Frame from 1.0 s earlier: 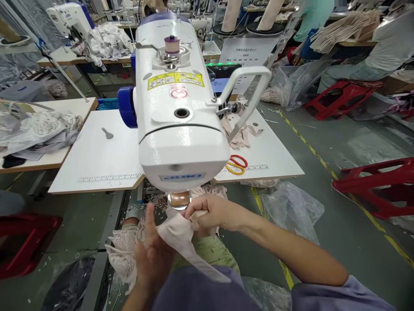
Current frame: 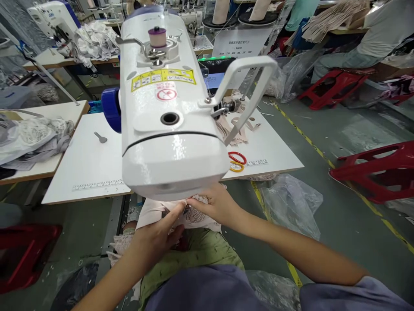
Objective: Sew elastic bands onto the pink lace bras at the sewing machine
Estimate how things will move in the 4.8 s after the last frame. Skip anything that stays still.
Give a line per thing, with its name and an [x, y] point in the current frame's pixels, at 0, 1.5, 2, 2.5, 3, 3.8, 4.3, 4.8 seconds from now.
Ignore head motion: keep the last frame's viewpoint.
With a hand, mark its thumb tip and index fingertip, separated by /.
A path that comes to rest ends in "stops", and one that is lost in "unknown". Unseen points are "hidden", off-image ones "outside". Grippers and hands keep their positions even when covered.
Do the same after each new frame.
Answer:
pink lace bra: [175, 214] [187, 221] [194, 221] [194, 210] [193, 209] [220, 270] [181, 242] [180, 240]
left hand: [179, 226]/[184, 203] [180, 222]/[178, 208] [178, 222]/[176, 203] [179, 220]/[174, 196] [177, 220]/[169, 198] [199, 267]/[211, 251] [179, 230]/[183, 247] [179, 232]/[181, 247]

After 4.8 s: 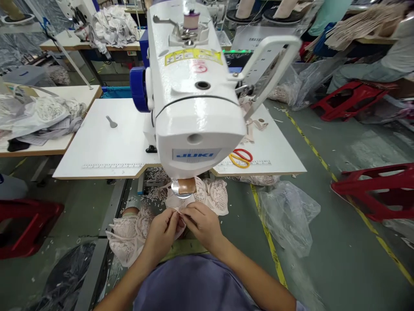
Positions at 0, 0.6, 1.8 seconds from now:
pink lace bra: [179, 219] [163, 226] [166, 224]
red and yellow scissors: [239, 157] [231, 155] [202, 232]
left hand: [179, 212]/[179, 226] [164, 209]/[160, 221] [166, 208]/[164, 221]
right hand: [181, 216]/[176, 215] [237, 158]/[236, 154] [208, 242]/[204, 226]

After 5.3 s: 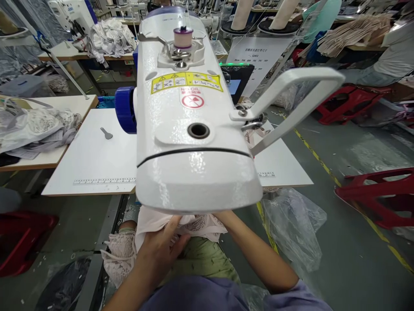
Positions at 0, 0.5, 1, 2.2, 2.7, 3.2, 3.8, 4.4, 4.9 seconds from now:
pink lace bra: [188, 225] [189, 227] [189, 221] [187, 220] [182, 239] [219, 273] [200, 274] [197, 264] [223, 264]
left hand: [183, 234]/[180, 210] [183, 234]/[180, 208] [179, 233]/[178, 209] [186, 232]/[183, 206] [205, 269]/[197, 239] [198, 272]/[204, 242] [192, 270]/[196, 284] [194, 272]/[188, 260] [159, 253]/[165, 244]

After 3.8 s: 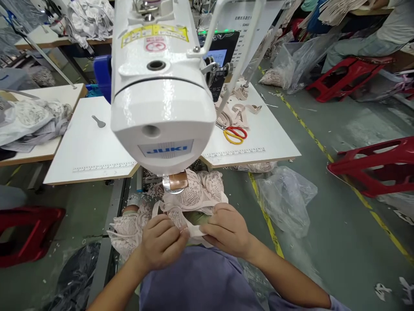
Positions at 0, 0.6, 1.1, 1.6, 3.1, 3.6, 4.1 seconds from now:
pink lace bra: [191, 230] [189, 225] [216, 229] [201, 201] [208, 220] [210, 217] [214, 213]
red and yellow scissors: [234, 134] [234, 134] hidden hidden [235, 124] [239, 121] [239, 121]
pink elastic strap: hidden hidden hidden hidden hidden [242, 100] [252, 117]
left hand: [185, 229]/[188, 237] [187, 232]/[180, 220] [159, 227]/[164, 219] [174, 209]/[178, 197] [195, 207]/[193, 217] unknown
right hand: [203, 227]/[201, 230] [199, 212]/[198, 216] unknown

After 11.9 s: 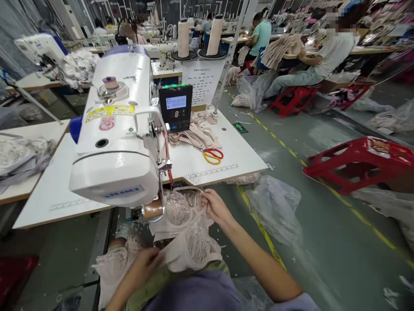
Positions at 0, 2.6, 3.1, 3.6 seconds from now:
pink lace bra: [191, 245] hidden hidden [174, 265]

